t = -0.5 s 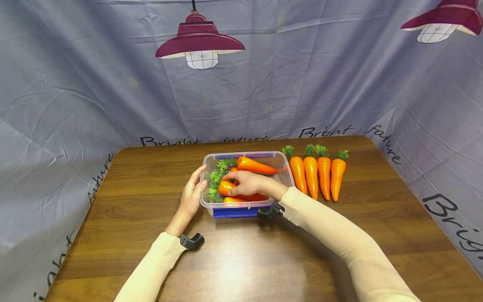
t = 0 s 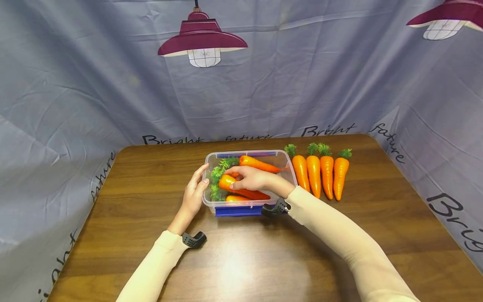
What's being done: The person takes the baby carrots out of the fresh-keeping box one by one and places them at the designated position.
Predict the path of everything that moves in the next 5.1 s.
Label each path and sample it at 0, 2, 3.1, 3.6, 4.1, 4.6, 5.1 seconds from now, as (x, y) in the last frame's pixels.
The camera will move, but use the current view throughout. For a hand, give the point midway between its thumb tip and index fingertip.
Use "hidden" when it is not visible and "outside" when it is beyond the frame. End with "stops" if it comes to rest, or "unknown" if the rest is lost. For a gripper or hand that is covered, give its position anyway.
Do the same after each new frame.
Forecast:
orange carrot with green top: (241, 188) (364, 177) (353, 176) stops
right hand: (232, 181) (369, 162) (363, 162) (361, 153) (286, 154) (244, 168) (241, 189)

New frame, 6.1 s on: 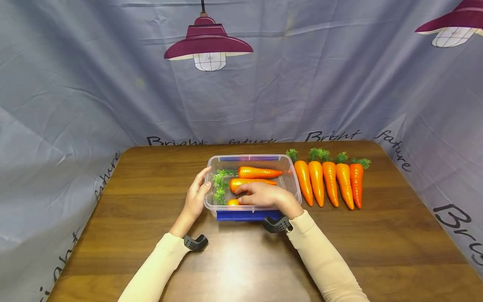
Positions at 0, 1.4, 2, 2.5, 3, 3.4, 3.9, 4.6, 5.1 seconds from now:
orange carrot with green top: (242, 203) (249, 194) (304, 179) (329, 203) (327, 201) (328, 203) (331, 218) (335, 229) (334, 231)
right hand: (241, 198) (246, 183) (310, 159) (335, 180) (332, 178) (332, 179) (334, 195) (339, 203) (347, 199)

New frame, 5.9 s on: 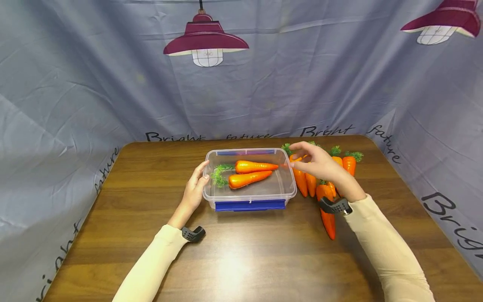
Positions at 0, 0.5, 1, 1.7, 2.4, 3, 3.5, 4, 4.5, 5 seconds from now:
orange carrot with green top: (248, 179) (247, 180) (247, 187) (243, 188) (273, 162) (323, 178) (339, 187) (344, 196) (341, 208) (341, 208)
right hand: (295, 157) (244, 171) (240, 186) (238, 187) (272, 146) (325, 161) (346, 174) (353, 185) (352, 197) (353, 196)

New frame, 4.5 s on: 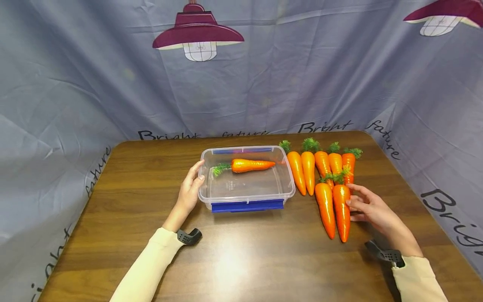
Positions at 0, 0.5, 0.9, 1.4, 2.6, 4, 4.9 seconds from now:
orange carrot with green top: (251, 165) (251, 165) (251, 165) (251, 165) (250, 175) (255, 166) (359, 178)
right hand: (353, 195) (354, 195) (357, 193) (346, 165) (243, 168) (250, 156) (359, 160)

